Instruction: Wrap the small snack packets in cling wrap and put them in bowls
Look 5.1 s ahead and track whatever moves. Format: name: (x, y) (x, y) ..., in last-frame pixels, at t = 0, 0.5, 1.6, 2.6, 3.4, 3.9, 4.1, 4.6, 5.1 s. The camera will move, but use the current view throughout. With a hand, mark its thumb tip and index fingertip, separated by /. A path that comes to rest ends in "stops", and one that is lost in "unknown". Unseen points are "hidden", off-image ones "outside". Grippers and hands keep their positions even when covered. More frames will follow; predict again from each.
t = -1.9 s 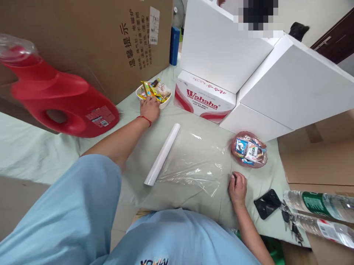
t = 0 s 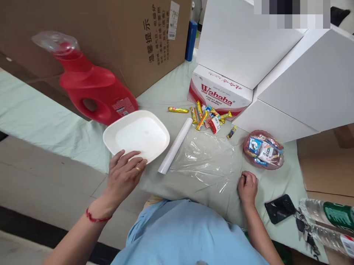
white plastic bowl: (137, 136) (117, 142) stops
cling wrap roll: (175, 146) (175, 146) (170, 152) (164, 154) (164, 154) (164, 154) (164, 154) (164, 154) (166, 147)
clear cling wrap sheet: (204, 160) (204, 160) (198, 173) (201, 173) (200, 169) (200, 172) (199, 173) (197, 171) (196, 171)
left hand: (142, 163)/(148, 164) (155, 157)/(159, 149) (168, 166)/(169, 156) (182, 174)/(184, 163) (180, 173)/(184, 164) (180, 174)/(184, 164) (180, 173)/(184, 163) (176, 168)/(180, 160) (169, 165)/(175, 160)
right hand: (243, 176)/(241, 174) (245, 174)/(243, 170) (230, 195)/(226, 184) (219, 197)/(222, 209) (216, 196)/(216, 191) (218, 197)/(218, 200) (218, 198)/(219, 202) (216, 197)/(222, 205) (219, 198)/(225, 207)

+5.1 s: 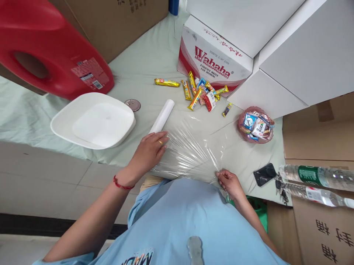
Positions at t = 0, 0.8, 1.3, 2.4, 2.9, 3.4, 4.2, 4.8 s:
cling wrap roll: (158, 126) (159, 123) (156, 120) (152, 134) stops
clear cling wrap sheet: (194, 149) (177, 160) (174, 153) (193, 158) stops
red and white snack packet: (210, 101) (210, 101) (210, 101) (210, 100) (219, 103) (200, 142) (198, 149) (201, 143)
left hand: (164, 145)/(170, 141) (163, 131)/(157, 125) (158, 125)/(151, 126) (177, 148)/(176, 136) stops
right hand: (216, 171)/(221, 178) (199, 131)/(201, 123) (192, 133)/(194, 123) (209, 107)/(214, 102) (218, 106)/(217, 106) (207, 134)/(207, 131) (203, 141)/(198, 144) (202, 147)/(198, 137)

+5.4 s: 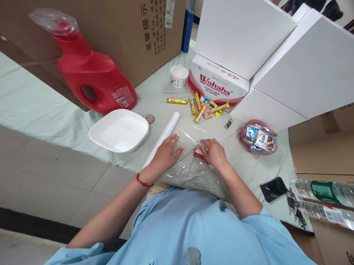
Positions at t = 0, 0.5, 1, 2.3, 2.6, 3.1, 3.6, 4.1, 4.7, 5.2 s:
cling wrap roll: (161, 140) (162, 143) (165, 143) (118, 118) (70, 118) (96, 124) (136, 112) (112, 128) stops
clear cling wrap sheet: (192, 162) (187, 161) (189, 159) (197, 148) (196, 147) (194, 148) (196, 150) (202, 158) (194, 161) (187, 166)
left hand: (181, 145)/(178, 136) (175, 127)/(170, 123) (179, 130)/(173, 125) (127, 103)/(115, 99) (105, 110)/(100, 99) (122, 118)/(119, 107) (142, 116)/(133, 113) (190, 144)/(199, 134) (176, 157)/(183, 158) (170, 163)/(176, 161)
right hand: (200, 145)/(199, 141) (184, 141)/(192, 130) (184, 142)/(192, 130) (185, 141)/(193, 130) (186, 142)/(192, 131) (186, 142)/(193, 131) (186, 142)/(193, 131) (187, 141)/(188, 131) (186, 142)/(187, 133) (191, 139)/(190, 132)

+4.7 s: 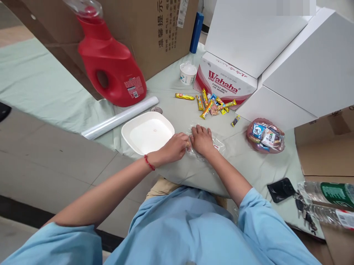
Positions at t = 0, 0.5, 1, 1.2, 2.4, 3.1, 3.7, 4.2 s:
clear cling wrap sheet: (205, 147) (199, 153) (202, 152) (202, 152) (210, 143) (206, 142) (208, 144) (208, 145)
left hand: (183, 149)/(189, 151) (175, 156)/(182, 154) (174, 157)/(178, 152) (174, 157)/(174, 159) (190, 132)/(188, 135) (181, 145)/(190, 132) (183, 141)/(187, 142) (191, 143)/(189, 143)
right hand: (192, 136)/(193, 128) (198, 132)/(196, 127) (213, 177)/(215, 170) (220, 175)/(216, 174) (236, 153)/(235, 154) (225, 146)/(221, 147) (209, 146)/(206, 143) (209, 147)/(206, 143)

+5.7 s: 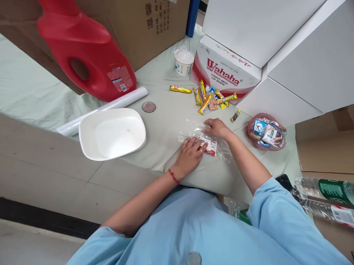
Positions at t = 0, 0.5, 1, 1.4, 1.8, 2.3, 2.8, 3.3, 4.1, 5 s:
clear cling wrap sheet: (207, 144) (197, 140) (205, 145) (216, 146) (214, 147) (202, 139) hidden hidden hidden hidden
red and white snack packet: (209, 146) (201, 144) (201, 143) (212, 145) (209, 144) (203, 140) (201, 138) (213, 152) hidden (262, 118)
left hand: (202, 152)/(209, 145) (199, 152)/(204, 149) (188, 138)/(182, 134) (208, 149)/(211, 147) (207, 155)/(211, 149) (206, 157)/(211, 152) (189, 158)/(193, 158) (204, 149)/(203, 147) (189, 158)/(192, 155) (188, 157)/(191, 156)
right hand: (204, 131)/(204, 124) (205, 149)/(198, 144) (199, 154)/(196, 145) (201, 163)/(197, 152) (229, 143)/(229, 140) (207, 137)/(207, 138) (197, 142)/(199, 138) (219, 149)/(215, 146) unknown

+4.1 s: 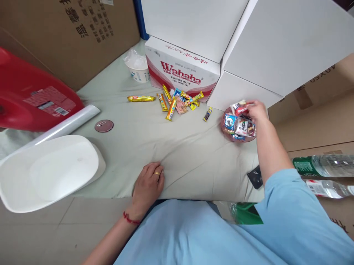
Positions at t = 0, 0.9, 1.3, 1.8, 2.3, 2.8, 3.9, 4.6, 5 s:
white plastic bowl: (49, 173) (49, 173) (49, 173) (49, 173) (49, 173) (49, 173) (88, 182) (126, 181) (192, 170)
red and white snack packet: hidden (231, 112) (242, 117) stops
pink bowl of snacks: (239, 124) (236, 124) (240, 124) (249, 127) stops
white paper cup: (139, 68) (139, 68) (139, 68) (139, 68) (139, 68) (139, 68) (132, 73) (160, 131) (164, 132)
left hand: (161, 172)/(166, 168) (160, 172)/(164, 169) (160, 172)/(164, 169) (160, 172)/(165, 169) (163, 172)/(166, 170) (161, 175)/(166, 174) (93, 213)/(102, 206) (121, 214)/(131, 214) (179, 193)/(190, 194)

